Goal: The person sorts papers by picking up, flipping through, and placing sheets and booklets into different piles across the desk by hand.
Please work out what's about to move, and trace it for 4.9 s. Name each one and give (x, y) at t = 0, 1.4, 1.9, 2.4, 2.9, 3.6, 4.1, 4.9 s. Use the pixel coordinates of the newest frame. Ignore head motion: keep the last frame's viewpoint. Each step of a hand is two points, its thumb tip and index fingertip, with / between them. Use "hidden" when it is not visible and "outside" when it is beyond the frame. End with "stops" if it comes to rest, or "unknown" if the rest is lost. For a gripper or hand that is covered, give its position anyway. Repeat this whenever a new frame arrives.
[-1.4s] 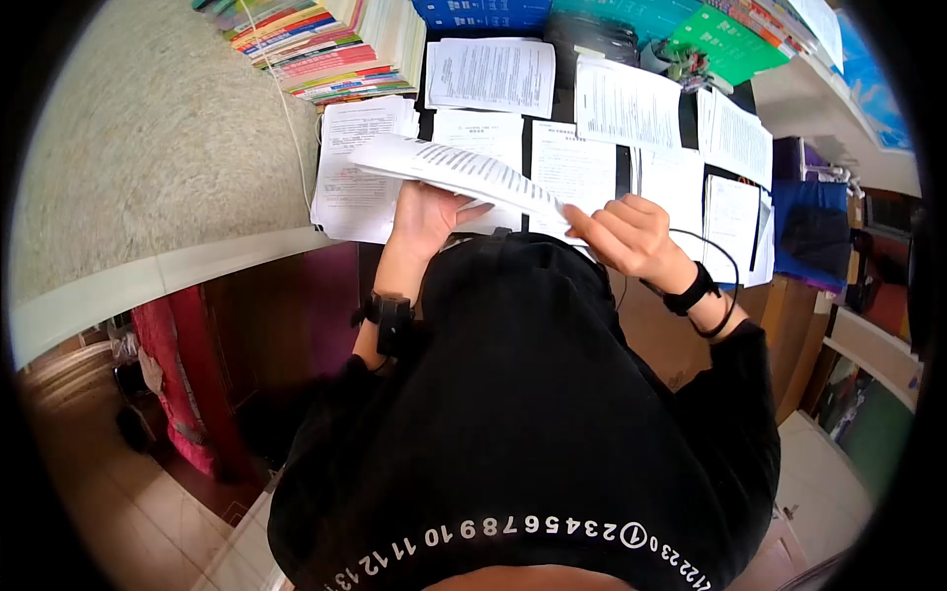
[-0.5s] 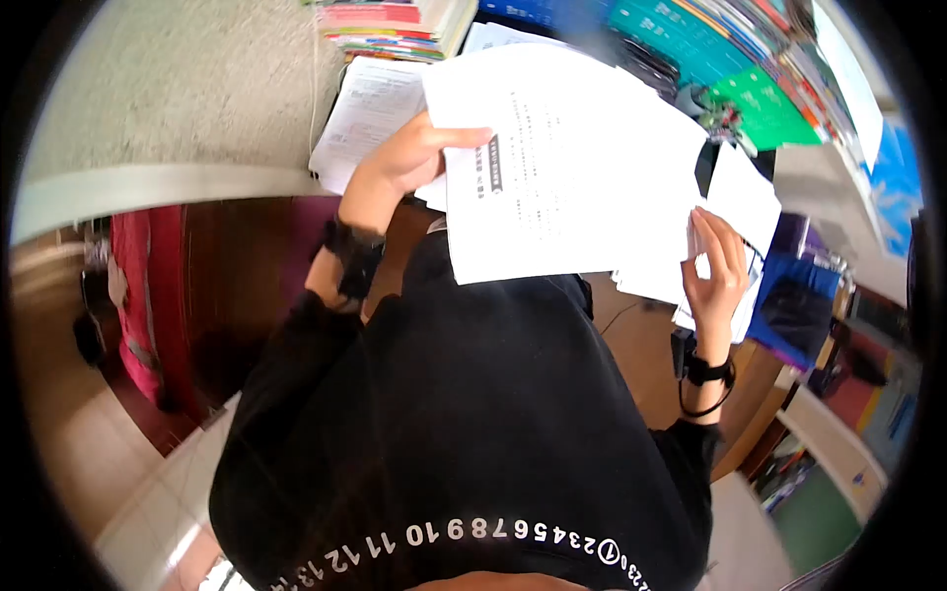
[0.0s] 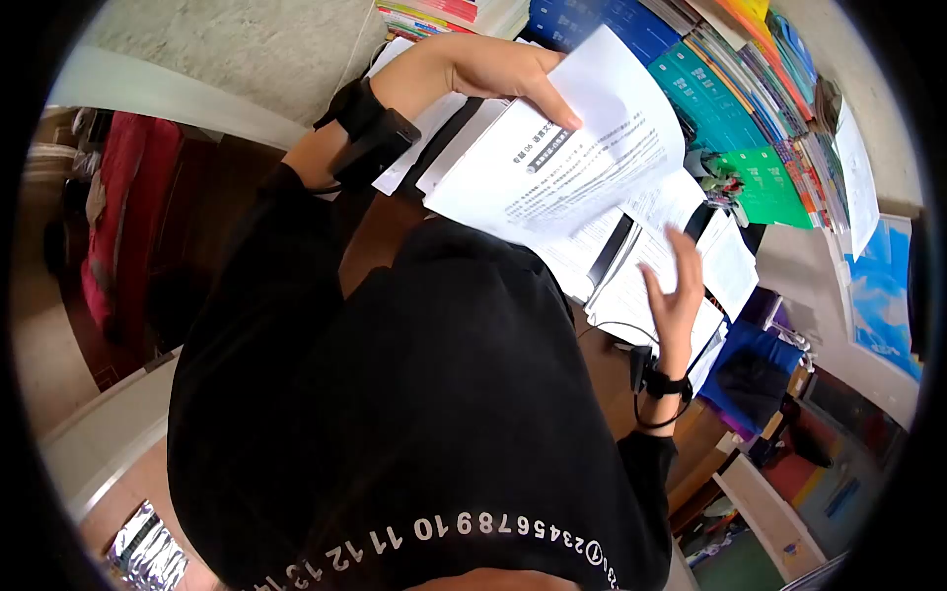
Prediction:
printed handout with dark title bar: (570, 155) (652, 204) (655, 204) (661, 201) (654, 185) (668, 235) (693, 290) (720, 304)
left hand: (575, 136)/(586, 114) (613, 109)/(614, 106) (606, 159)/(608, 156) (591, 172)/(595, 170) (573, 154)/(582, 145) (624, 200)/(640, 197) (675, 260)/(679, 257) (706, 283)/(715, 281)
right hand: (644, 267)/(670, 231) (701, 248)/(698, 244) (707, 249)/(701, 243) (712, 247)/(709, 241) (696, 243)/(703, 232) (732, 287)/(768, 292) (720, 324)/(720, 319) (750, 315)/(755, 306)

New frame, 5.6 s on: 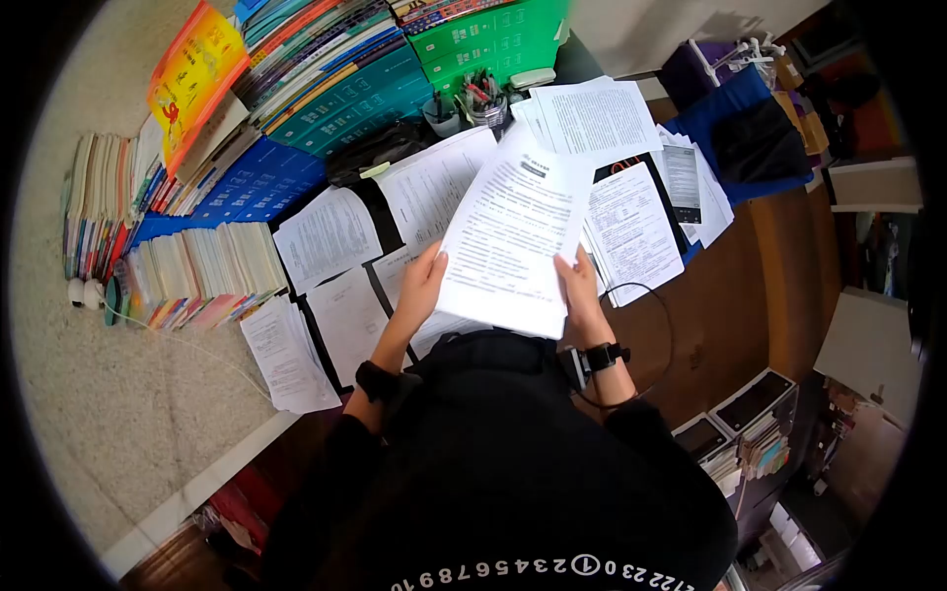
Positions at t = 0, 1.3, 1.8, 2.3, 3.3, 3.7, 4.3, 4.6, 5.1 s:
printed handout with dark title bar: (512, 236) (538, 235) stops
worksheet with handwriting and red marks: (289, 355) (289, 355) (289, 355) (286, 355) (276, 405) (282, 382) (278, 386) (281, 392) (285, 395)
left hand: (446, 254)/(451, 239) (309, 389)/(299, 385) (301, 372)/(279, 370) (291, 377)/(279, 368) (222, 416)/(213, 397) (231, 407)/(239, 391) (232, 405)/(227, 395) (238, 417)/(235, 404) (244, 430)/(246, 414)
right hand: (556, 256)/(557, 238) (551, 266)/(553, 252) (394, 344)/(401, 331) (340, 365)/(343, 353) (269, 408)/(267, 391) (271, 397)/(273, 387) (270, 406)/(273, 390) (274, 411)/(277, 397) (281, 413)/(281, 396)

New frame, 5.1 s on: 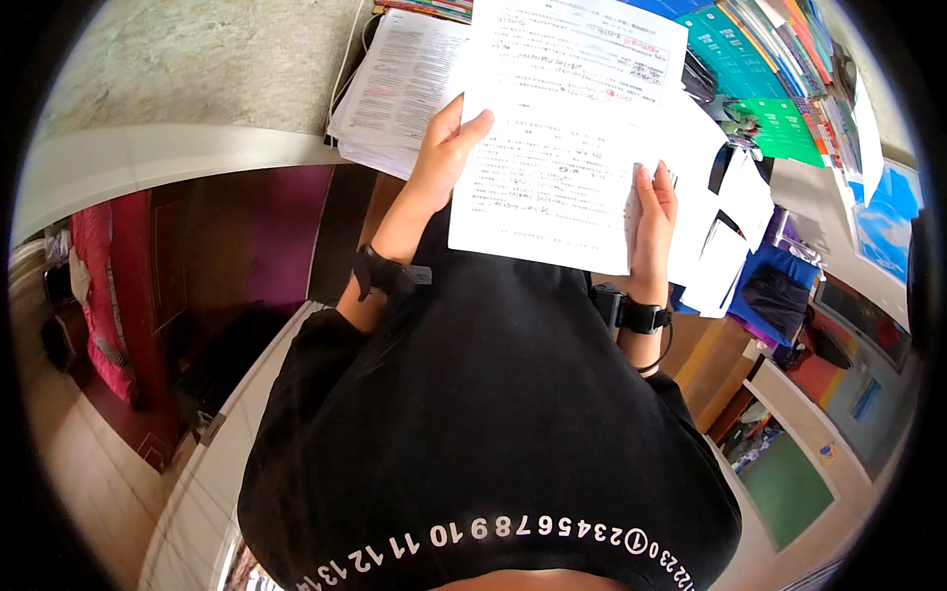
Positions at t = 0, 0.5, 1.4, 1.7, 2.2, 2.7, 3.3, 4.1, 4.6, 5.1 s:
worksheet with handwriting and red marks: (559, 136) (612, 147) (723, 240) (731, 252) (738, 255) (732, 243) (735, 239) (759, 214) (747, 200) (747, 200)
left hand: (492, 111)/(505, 97) (561, 129)/(570, 113) (725, 244)/(724, 213) (730, 257)/(733, 222) (732, 257)/(735, 215) (731, 253)/(744, 217) (737, 255)/(751, 216) (615, 237)/(603, 212) (537, 210)/(534, 199) (438, 128)/(406, 108)
right hand: (645, 171)/(634, 150) (704, 210)/(681, 189) (763, 278)/(740, 261) (770, 287)/(749, 271) (764, 297)/(756, 278) (768, 282)/(757, 263) (755, 270)/(755, 259) (755, 242)/(759, 242) (723, 232)/(725, 232) (661, 219)/(660, 214)

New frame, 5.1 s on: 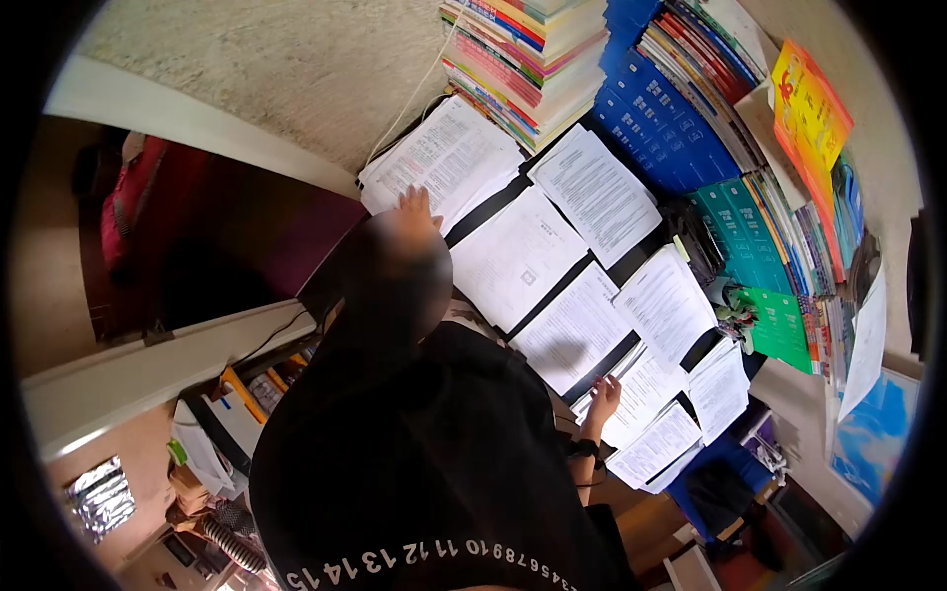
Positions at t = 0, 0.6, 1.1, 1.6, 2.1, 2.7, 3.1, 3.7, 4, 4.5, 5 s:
stapled booklet with gray header and QR code: (440, 163) (438, 165) (437, 166) (582, 336) (636, 409) (621, 411) (620, 409) (648, 388) (621, 440) (635, 423) (637, 436)
left hand: (439, 218)/(422, 189) (431, 214)/(422, 194) (457, 212)/(464, 203) (549, 277)/(551, 266) (596, 395)/(604, 390) (616, 466)/(618, 486) (619, 451)/(621, 479) (623, 440)/(618, 449) (620, 403)/(624, 399) (655, 420)/(669, 413) (663, 449)/(675, 456)
right hand: (603, 380)/(607, 375) (588, 335)/(590, 328) (600, 334)/(597, 329) (668, 406)/(656, 381) (684, 477)/(678, 459) (678, 489)/(677, 470) (675, 467)/(667, 454) (691, 476)/(681, 478) (685, 494)/(676, 495) (676, 473)/(680, 466) (663, 489)/(683, 485)

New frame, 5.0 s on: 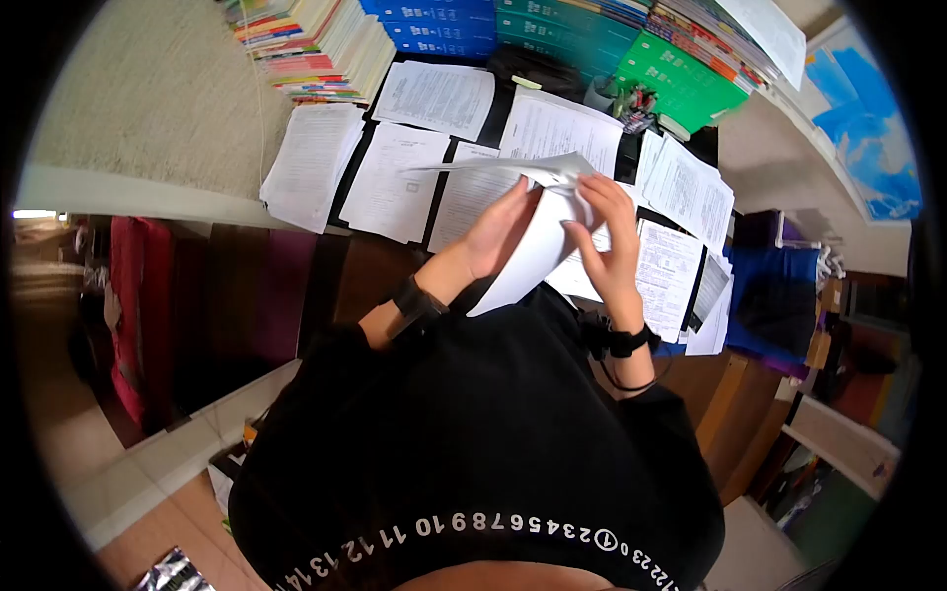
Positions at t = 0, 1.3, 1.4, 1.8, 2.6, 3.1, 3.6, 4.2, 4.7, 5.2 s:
stapled booklet with gray header and QR code: (536, 214) (664, 274) (658, 267) (624, 193) (584, 142) (566, 171) (571, 175) (547, 193) (552, 238) (755, 133)
left hand: (523, 175)/(568, 187) (539, 162)/(549, 156) (571, 206)/(571, 185) (520, 192)/(529, 193) (498, 176)/(507, 164) (506, 171)/(519, 162) (507, 184)/(510, 175) (488, 195)/(495, 191) (460, 260)/(465, 265) (477, 242)/(479, 240)
right hand: (572, 221)/(582, 193) (772, 152)/(760, 176) (755, 139)/(744, 166) (720, 169)/(685, 145) (638, 218)/(644, 194) (627, 222)/(627, 203) (608, 235)/(620, 210) (583, 253)/(578, 241) (589, 289)/(586, 280) (747, 234)/(747, 223)

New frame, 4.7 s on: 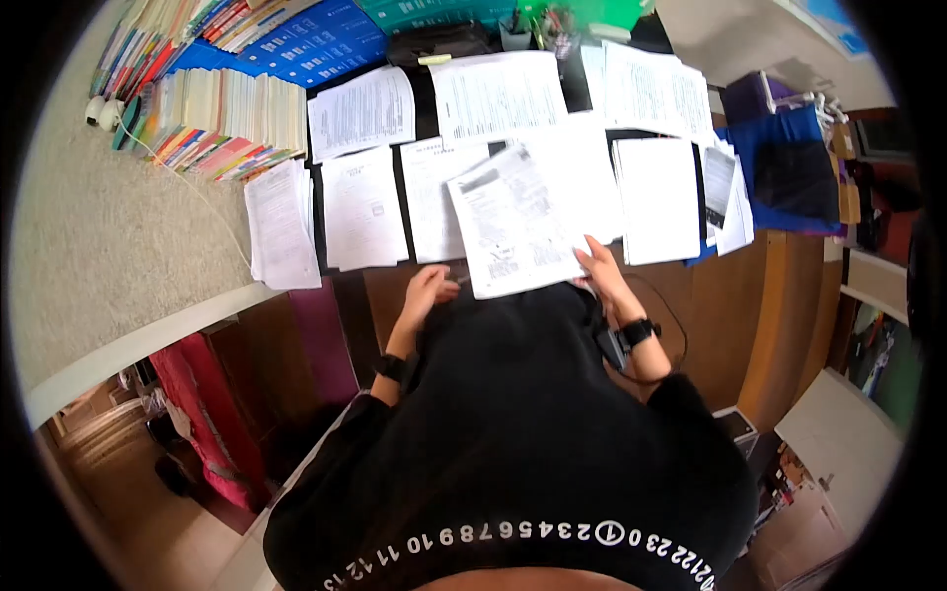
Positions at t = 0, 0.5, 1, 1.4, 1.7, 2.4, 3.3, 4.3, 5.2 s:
stapled booklet with gray header and QR code: (513, 219) (677, 27) hidden outside outside stops
stapled handout with dense text: (281, 223) (281, 223) (281, 223) (281, 223) (281, 223) (274, 227) (290, 225) (292, 180) (423, 187)
left hand: (441, 270)/(449, 271) (449, 245)/(453, 241) (392, 259)/(396, 253) (353, 277)/(354, 276) (306, 269)/(306, 265) (297, 253)/(286, 242) (292, 259)/(271, 261) (272, 250)/(276, 233) (396, 300)/(373, 258)
right hand: (577, 249)/(574, 238) (721, 143)/(718, 126) unknown

